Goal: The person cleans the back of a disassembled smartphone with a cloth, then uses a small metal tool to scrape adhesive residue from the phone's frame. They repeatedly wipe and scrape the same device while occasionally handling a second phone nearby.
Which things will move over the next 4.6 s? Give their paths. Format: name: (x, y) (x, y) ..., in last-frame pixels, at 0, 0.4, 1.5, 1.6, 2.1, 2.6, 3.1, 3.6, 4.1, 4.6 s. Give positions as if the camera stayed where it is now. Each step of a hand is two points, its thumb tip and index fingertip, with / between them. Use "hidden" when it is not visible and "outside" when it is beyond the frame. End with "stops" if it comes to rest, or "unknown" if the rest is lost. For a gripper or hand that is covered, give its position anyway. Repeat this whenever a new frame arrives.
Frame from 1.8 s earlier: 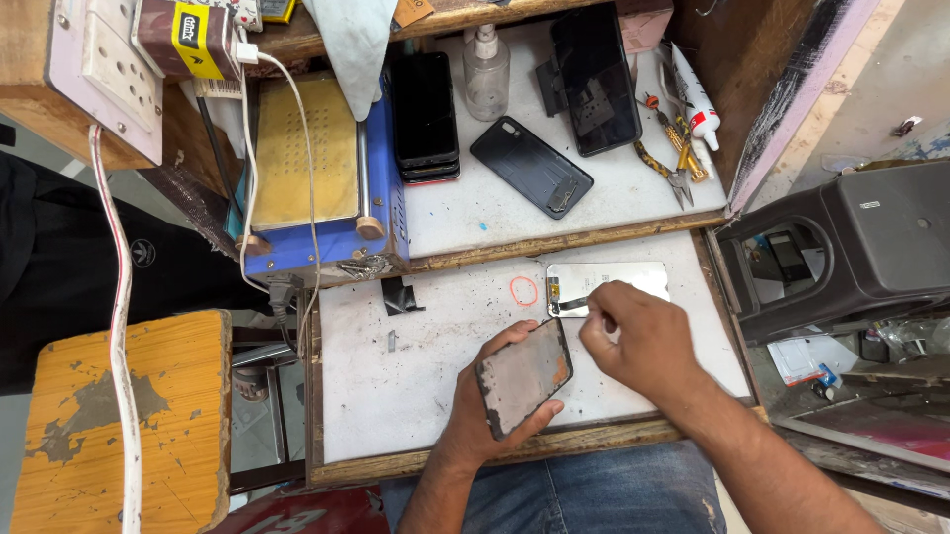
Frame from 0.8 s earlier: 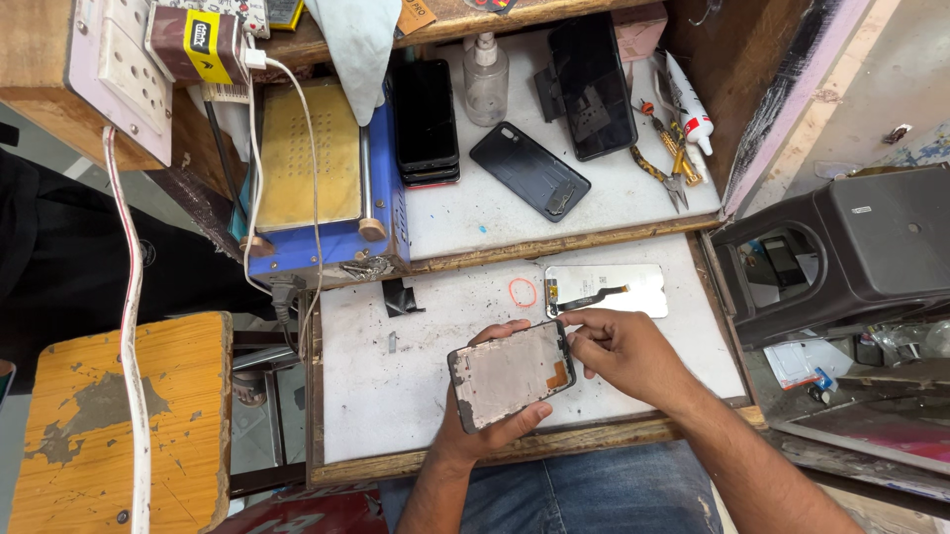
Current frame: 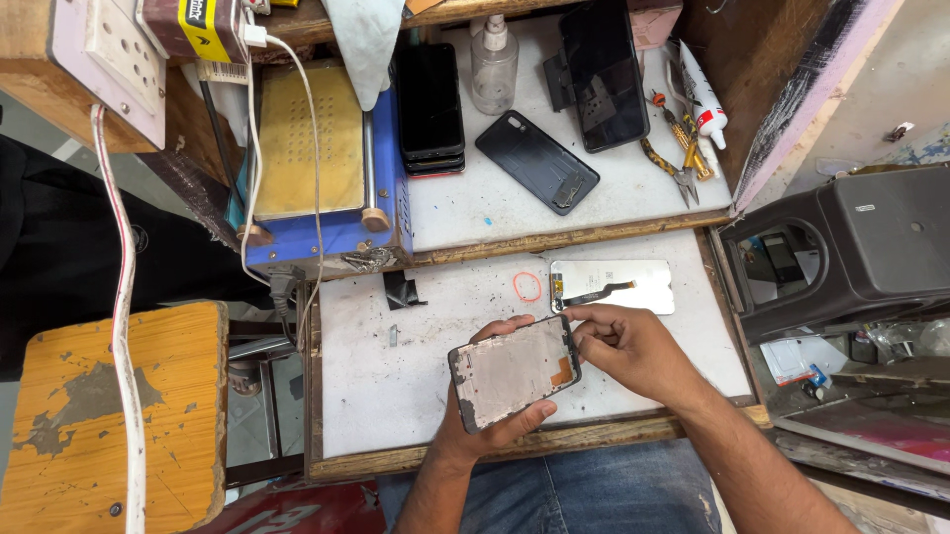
disassembled smartphone frame with grey plate and copper patch: (514, 372) (516, 372) (528, 377) (528, 376) (500, 354) (498, 341) (528, 357) (519, 352) (499, 340) (508, 349)
left hand: (549, 408)/(515, 326) (549, 410)/(516, 326) (565, 410)/(532, 327) (564, 408)/(531, 325) (493, 381)/(507, 310) (476, 368)/(525, 336) (502, 376)/(546, 340) (502, 375)/(545, 341) (473, 359)/(516, 328) (471, 358)/(534, 332)
right hand: (580, 340)/(567, 316) (579, 330)/(565, 319) (577, 338)/(579, 335) (578, 333)/(581, 329) (562, 351)/(557, 344) (548, 359)/(542, 341) (557, 297)/(546, 279) (546, 297)/(534, 281) (526, 351)/(524, 293) (556, 278)/(545, 270)

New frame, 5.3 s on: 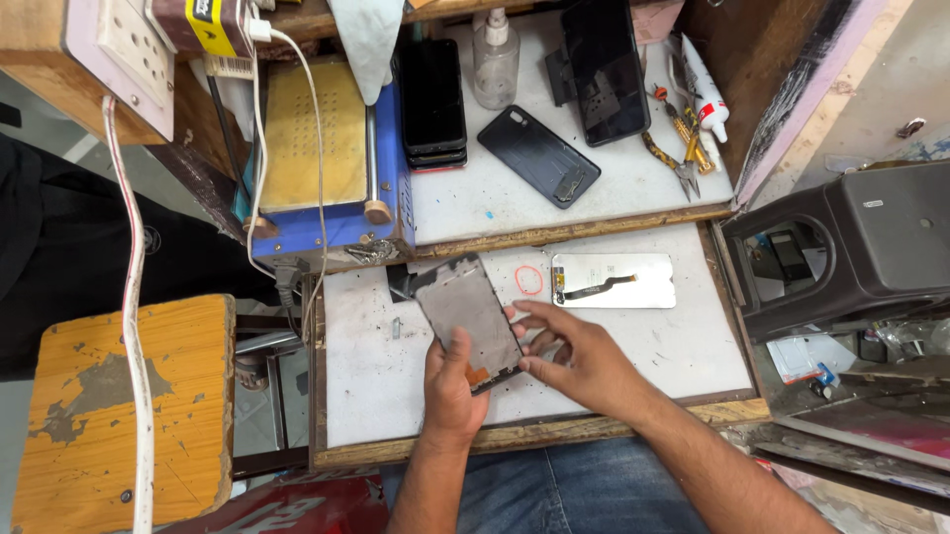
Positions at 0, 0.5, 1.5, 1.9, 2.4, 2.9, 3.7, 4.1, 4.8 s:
disassembled smartphone frame with grey plate and copper patch: (469, 323) (505, 337) (547, 311) (561, 315) (564, 327) (576, 328) (553, 315) (568, 296) (585, 289)
pale blue cleaning cloth: (367, 40) (367, 40) (409, 122) (533, 250) (529, 260) (535, 267) (506, 281) (554, 355) (596, 366)
left hand: (452, 332)/(487, 308) (494, 340)/(516, 326) (395, 161)/(377, 167) (537, 268)/(525, 252) (524, 283)/(523, 262) (527, 293)/(531, 268) (503, 299)/(501, 273) (546, 376)/(552, 356) (594, 373)/(595, 351)
right hand: (528, 360)/(522, 302) (515, 362)/(500, 317) (573, 268)/(507, 265) (563, 276)/(516, 296) (557, 279)/(510, 304) (560, 272)/(518, 293) (556, 299)/(521, 278) (584, 285)/(536, 254) (607, 274)/(546, 248)

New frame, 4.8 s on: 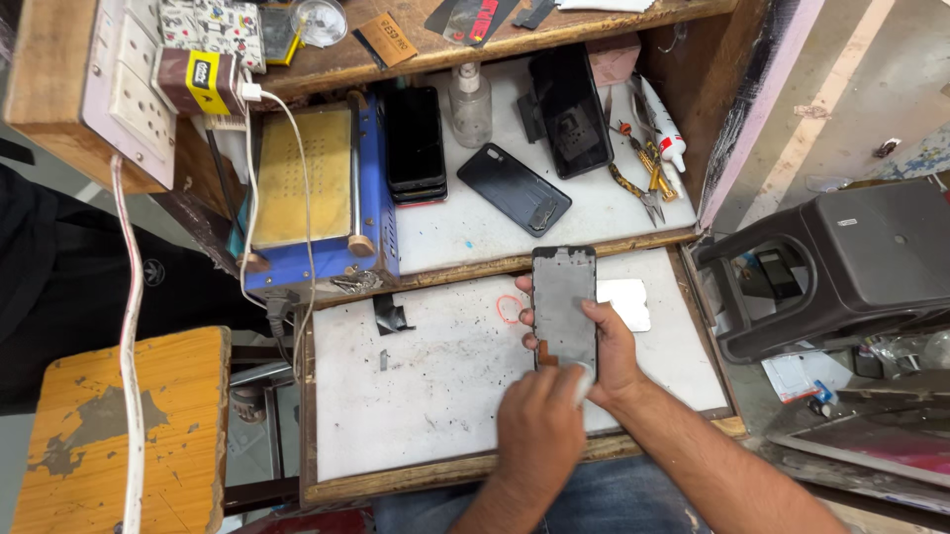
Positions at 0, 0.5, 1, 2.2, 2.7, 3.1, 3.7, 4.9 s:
disassembled smartphone frame with grey plate and copper patch: (564, 311) (556, 326) (571, 309) (542, 354) (508, 355) (515, 379) (515, 391) (504, 395)
pale blue cleaning cloth: (579, 386) (523, 295) (572, 381) (410, 3) (410, 3) (410, 3) hidden hidden
small metal scraper blade: (383, 360) (383, 360) (383, 360) (383, 360) (383, 360) (377, 362) (419, 361) hidden
left hand: (578, 394)/(578, 372) (522, 309)/(518, 286) (572, 400)/(578, 376) (482, 237)/(451, 194) (451, 375)/(449, 367) (376, 370)/(370, 358) (426, 370)/(424, 351) (557, 369)/(556, 360)
right hand: (582, 297)/(527, 273) (565, 297)/(515, 293) (598, 295)/(545, 267) (562, 306)/(499, 315) (561, 326)/(527, 318) (564, 377)/(556, 335) (564, 400)/(556, 350) (578, 415)/(592, 342)

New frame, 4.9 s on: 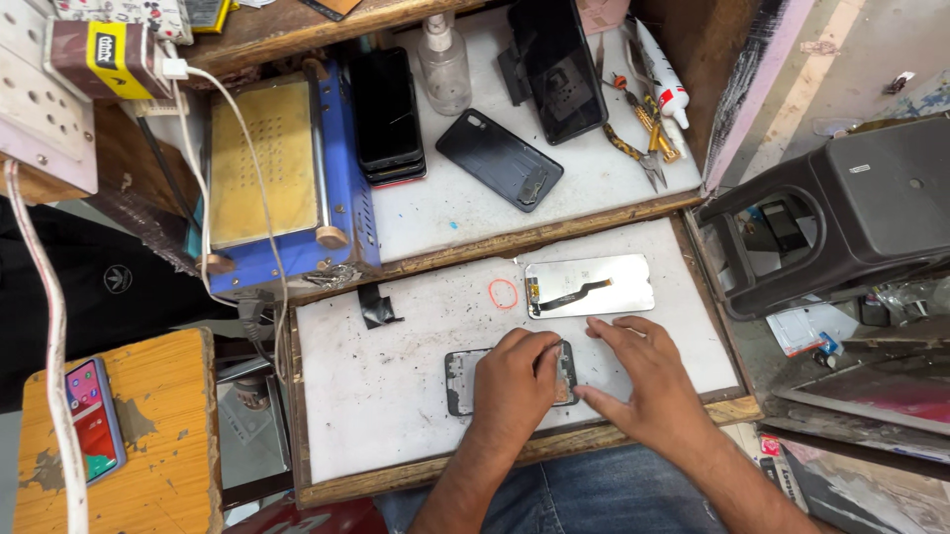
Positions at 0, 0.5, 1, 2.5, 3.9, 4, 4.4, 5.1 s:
disassembled smartphone frame with grey plate and copper patch: (503, 378) (503, 378) (504, 379) (523, 372) (511, 377) stops
left hand: (557, 349)/(555, 339) (561, 349)/(560, 343) (561, 350)/(562, 345) (525, 331)/(528, 319) (561, 345)/(559, 339) (562, 347)/(561, 342) (564, 347)/(564, 341) (565, 349)/(565, 348)
right hand: (581, 394)/(592, 319) (567, 420)/(582, 312) (568, 419)/(583, 309) (579, 347)/(581, 328) (613, 333)/(622, 333) (607, 342)/(616, 336) (585, 376)/(584, 334) (569, 413)/(577, 335)

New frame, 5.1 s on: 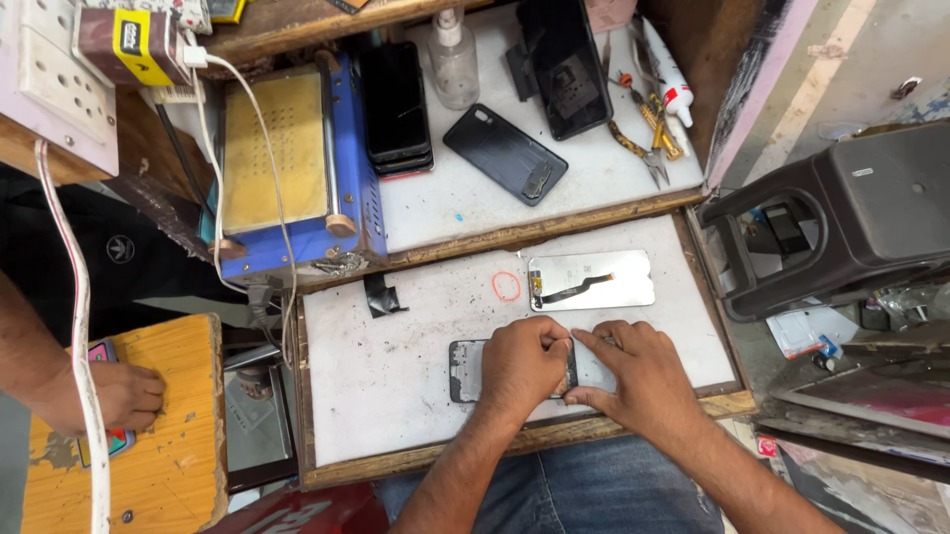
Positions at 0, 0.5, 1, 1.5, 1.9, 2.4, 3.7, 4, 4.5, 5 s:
disassembled smartphone frame with grey plate and copper patch: (511, 369) (517, 368) (520, 366) (523, 368) (526, 369) (512, 367) (485, 351) stops
small metal scraper blade: hidden hidden hidden hidden hidden hidden (528, 358) (534, 351) (534, 364) (435, 320)
left hand: (566, 343)/(566, 342) (532, 343)/(535, 327) (522, 345)/(524, 337) (525, 347)/(527, 339) (526, 347)/(528, 339) (433, 349)/(428, 337) (527, 363)/(518, 354) (532, 365)/(525, 338) (534, 369)/(521, 363) (432, 323)/(432, 318)
right hand: (568, 406)/(577, 329) (581, 362)/(579, 336) (569, 348)/(579, 331) (571, 352)/(582, 327) (606, 327)/(614, 324) (544, 402)/(526, 340) (536, 375)/(542, 363) (543, 364)/(542, 353) (545, 366)/(542, 364) (528, 407)/(527, 342)

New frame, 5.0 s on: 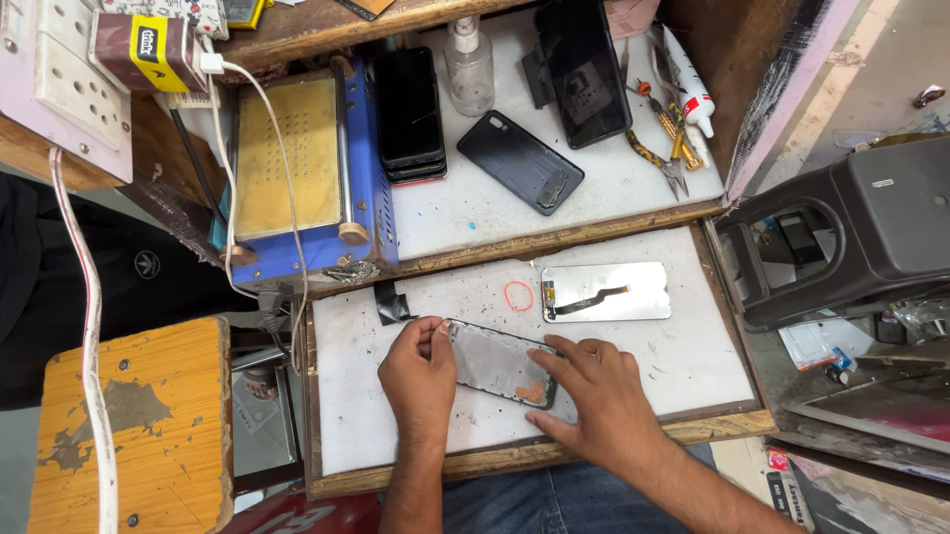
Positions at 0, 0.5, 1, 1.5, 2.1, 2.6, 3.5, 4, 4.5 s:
left hand: (441, 331)/(441, 326) (443, 329)/(443, 323) (453, 333)/(455, 322) (445, 326)/(449, 315) (527, 369)/(524, 362) (462, 327)/(456, 328) (507, 398)/(520, 386) (526, 409)/(538, 396) (512, 398)/(515, 383)
right hand: (538, 419)/(537, 352) (534, 432)/(543, 384) (532, 431)/(547, 389) (534, 427)/(547, 388) (551, 421)/(556, 355) (567, 400)/(572, 342) (517, 337)/(527, 333) (486, 322)/(486, 314) (468, 324)/(465, 309)

